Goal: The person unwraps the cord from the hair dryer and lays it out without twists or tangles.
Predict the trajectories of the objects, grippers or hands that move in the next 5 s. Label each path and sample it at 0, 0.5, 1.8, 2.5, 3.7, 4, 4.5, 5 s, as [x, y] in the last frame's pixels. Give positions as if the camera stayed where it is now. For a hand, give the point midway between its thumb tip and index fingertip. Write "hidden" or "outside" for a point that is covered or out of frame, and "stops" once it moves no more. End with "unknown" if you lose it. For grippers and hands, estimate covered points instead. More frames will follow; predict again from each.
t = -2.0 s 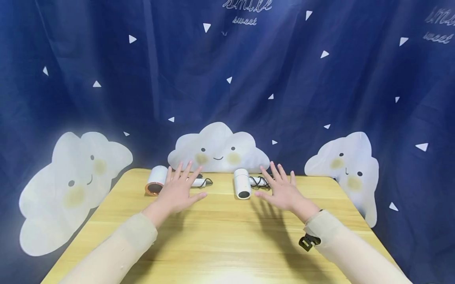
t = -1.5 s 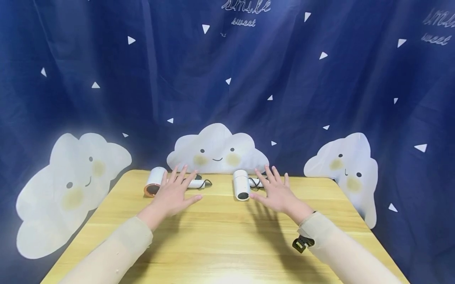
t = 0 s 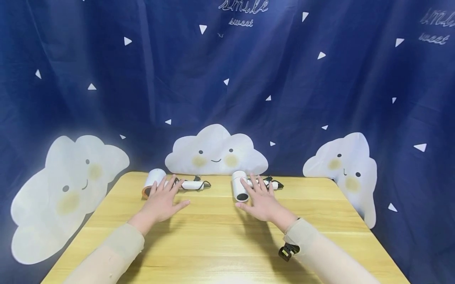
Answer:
white hair dryer with copper ring and black cord: [159, 178] [159, 178] [159, 178] [169, 186] stops
left hand: [184, 191] [176, 188] [158, 181] [153, 179] [152, 180] [152, 180] [153, 182] [153, 186]

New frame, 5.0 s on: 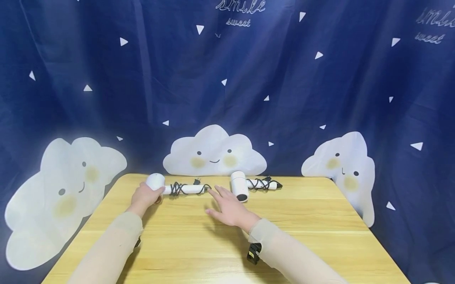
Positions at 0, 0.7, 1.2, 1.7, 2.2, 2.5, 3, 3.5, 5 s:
white hair dryer with copper ring and black cord: [168, 189] [168, 192] [168, 194] [171, 194] [172, 194] [172, 195] [174, 195] [176, 195] [183, 197]
left hand: [151, 188] [151, 191] [151, 193] [153, 195] [155, 194] [154, 195] [157, 195] [159, 195] [166, 194]

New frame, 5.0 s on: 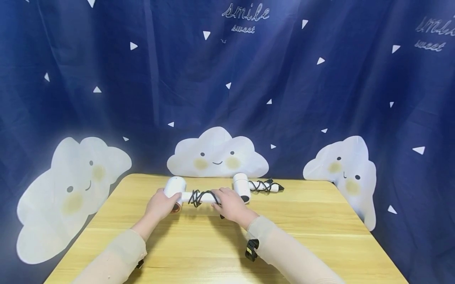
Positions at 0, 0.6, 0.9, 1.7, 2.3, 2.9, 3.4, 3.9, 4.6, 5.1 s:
white hair dryer with copper ring and black cord: [187, 197] [191, 200] [194, 200] [201, 203] [206, 203] [212, 204] [214, 204] [215, 205] stops
left hand: [170, 194] [175, 196] [179, 197] [186, 201] [192, 201] [197, 201] [199, 202] [199, 202] [204, 201] [204, 200]
right hand: [210, 198] [214, 201] [218, 202] [225, 204] [231, 205] [235, 204] [238, 205] [240, 206] stops

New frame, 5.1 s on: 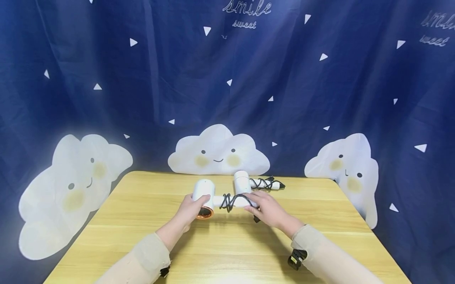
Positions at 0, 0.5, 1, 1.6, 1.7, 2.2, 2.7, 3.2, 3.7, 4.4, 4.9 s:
right hand: [243, 202] [244, 201] [244, 200] [244, 201] [244, 200] [245, 199] [243, 197] stops

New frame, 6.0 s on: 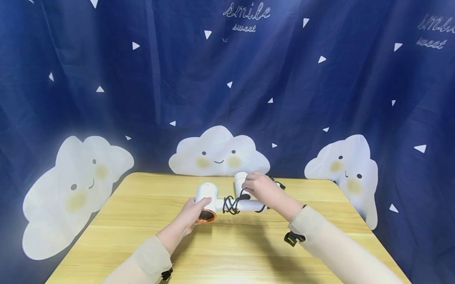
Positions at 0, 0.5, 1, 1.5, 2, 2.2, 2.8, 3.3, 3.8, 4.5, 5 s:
white hair dryer with copper ring and black cord: [221, 204] [220, 204] [220, 204] [220, 205] [220, 205] [220, 204] [217, 203] [216, 202] [215, 202] [214, 202] [212, 203]
right hand: [243, 191] [247, 186] [248, 185] [253, 191] [256, 197] [257, 199] [255, 208] [252, 213] [253, 217] [251, 223] [251, 226]

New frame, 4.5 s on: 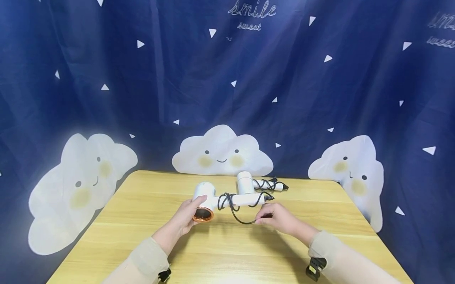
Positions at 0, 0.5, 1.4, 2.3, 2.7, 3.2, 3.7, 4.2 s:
right hand: [254, 224] [254, 227] [254, 220] [256, 194] [257, 184] [259, 180] [261, 181] [262, 187]

